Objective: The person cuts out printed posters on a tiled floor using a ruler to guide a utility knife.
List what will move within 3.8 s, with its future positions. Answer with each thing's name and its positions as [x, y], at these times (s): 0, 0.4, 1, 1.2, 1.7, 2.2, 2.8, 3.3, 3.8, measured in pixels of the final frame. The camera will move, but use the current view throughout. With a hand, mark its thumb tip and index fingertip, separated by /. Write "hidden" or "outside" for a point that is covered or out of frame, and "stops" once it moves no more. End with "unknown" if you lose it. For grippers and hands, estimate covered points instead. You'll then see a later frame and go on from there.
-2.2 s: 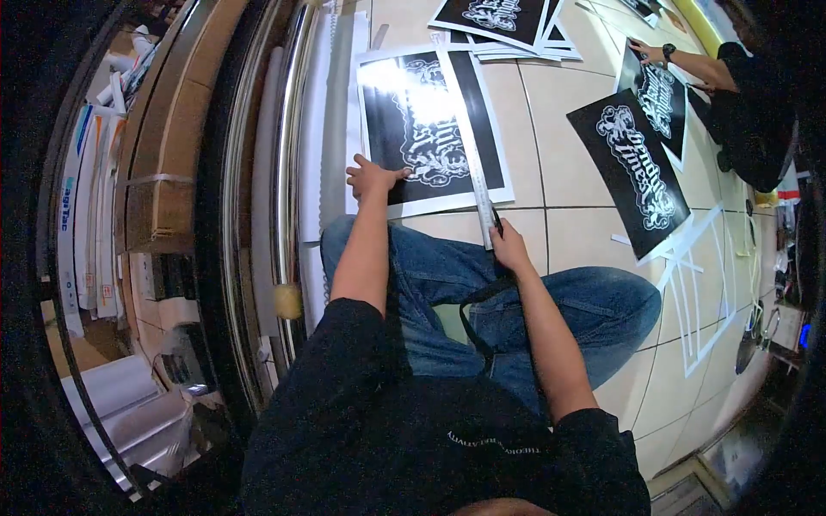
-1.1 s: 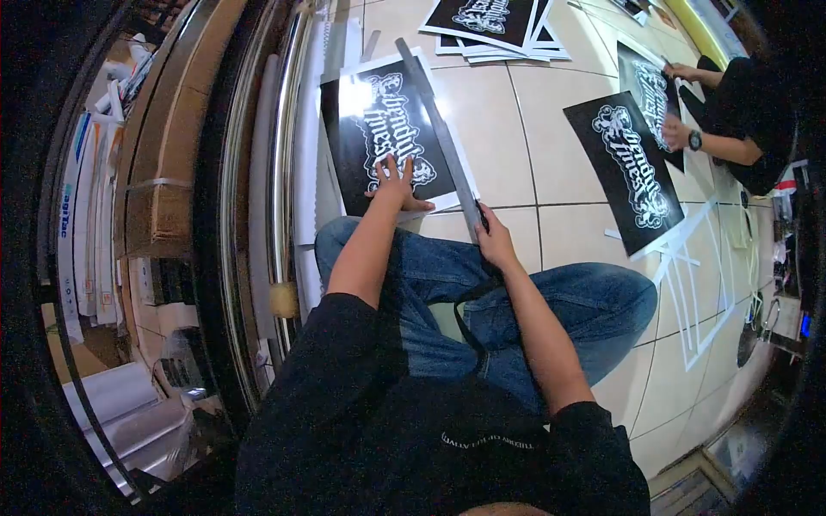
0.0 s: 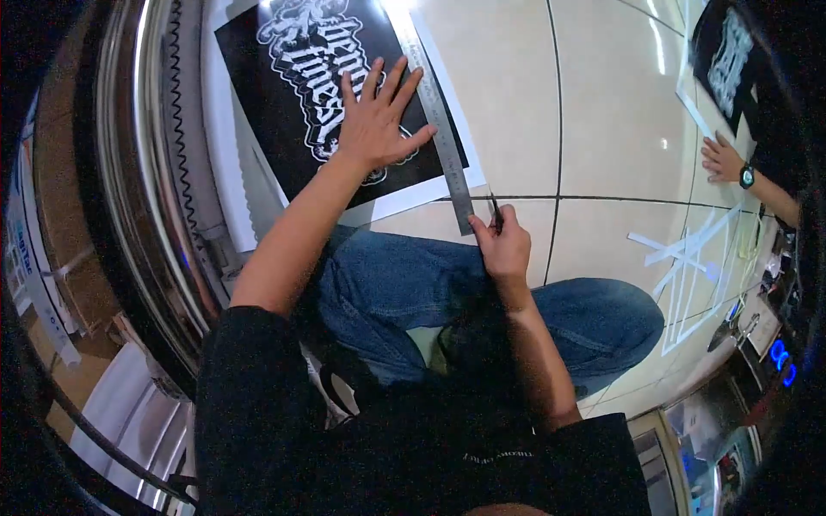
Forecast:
long steel ruler: [429, 93] [432, 99] [420, 70] [421, 69] [423, 69] [430, 81] [432, 101] stops
black utility knife: [497, 214] [504, 212] [504, 202] stops

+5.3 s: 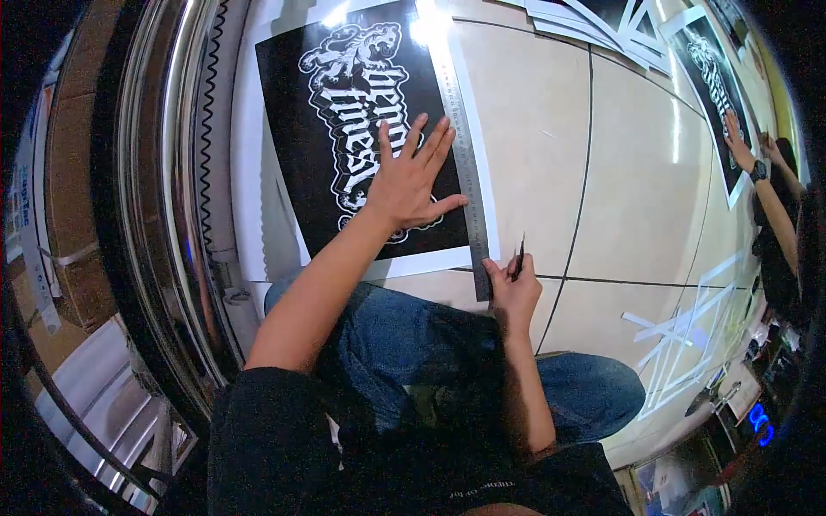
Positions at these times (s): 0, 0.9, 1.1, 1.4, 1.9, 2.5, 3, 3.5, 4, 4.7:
long steel ruler: [462, 142] [462, 135] [462, 132] [464, 133] [463, 135] [462, 133] [460, 136] [458, 129] stops
black utility knife: [520, 259] [518, 258] [517, 257] [516, 258] [516, 260] [518, 258] [517, 262] [483, 140] [463, 95] [465, 107]
right hand: [487, 260]/[511, 273] [488, 260]/[511, 271] [489, 262]/[511, 270] [488, 262]/[511, 269] [486, 261]/[511, 268] [487, 260]/[511, 269] [494, 263]/[512, 267] [489, 175]/[499, 145] [460, 125]/[477, 91] [461, 134]/[482, 107]

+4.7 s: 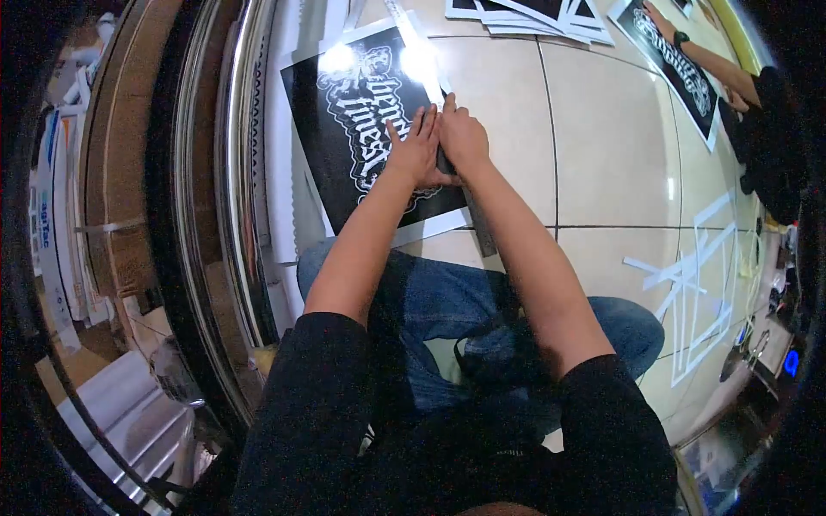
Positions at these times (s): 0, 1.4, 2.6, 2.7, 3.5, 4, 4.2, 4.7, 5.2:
black poster with white lettering: [368, 126] [383, 136] [364, 135] [364, 129] [371, 142] [371, 128] [371, 128] [368, 125] [366, 132]
long steel ruler: [440, 116] [446, 141] [443, 117] [440, 109] [441, 97] [437, 85] stops
black utility knife: [445, 98] [501, 252] [527, 181] [533, 180] [503, 158] [500, 155] stops
white paper strip: hidden hidden [469, 160] [476, 163] [468, 134] stops
left hand: [450, 184]/[439, 115] [460, 188]/[434, 114] [455, 223]/[439, 136] [447, 204]/[439, 130] [436, 95]/[421, 38] [437, 92]/[419, 37] [437, 93]/[419, 37] [438, 91]/[422, 36] [436, 114]/[417, 38]
right hand: [445, 118]/[458, 97] [500, 277]/[508, 248] [484, 214]/[537, 183] [492, 211]/[541, 181] [472, 180]/[510, 151] [463, 181]/[505, 147] stops

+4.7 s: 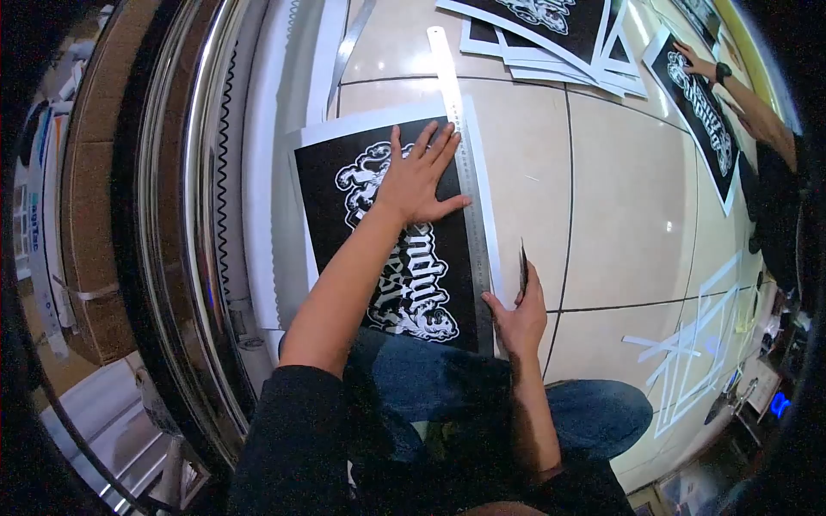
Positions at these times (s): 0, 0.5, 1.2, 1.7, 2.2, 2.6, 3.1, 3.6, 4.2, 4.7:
long steel ruler: [469, 188] [468, 192] [467, 188] [470, 191] [468, 197] [467, 202] [469, 206] [470, 209] hidden hidden
black utility knife: [523, 270] [522, 272] [511, 106] [469, 102] [466, 115] [471, 143] [488, 223] [492, 261] [540, 172] [504, 170]
white paper strip: [492, 232] [492, 232] [491, 216] [487, 221] [487, 221] [487, 221] [487, 221] [487, 221] [498, 246] [479, 240]
left hand: [468, 201]/[455, 134] [465, 227]/[450, 136] stops
right hand: [486, 296]/[529, 261] [486, 298]/[530, 261] [516, 128]/[516, 104] [472, 129]/[476, 99] [467, 139]/[472, 109] [474, 174]/[479, 139] [489, 261]/[495, 223] [495, 301]/[500, 261] [501, 207]/[546, 171] [513, 214]/[516, 173]

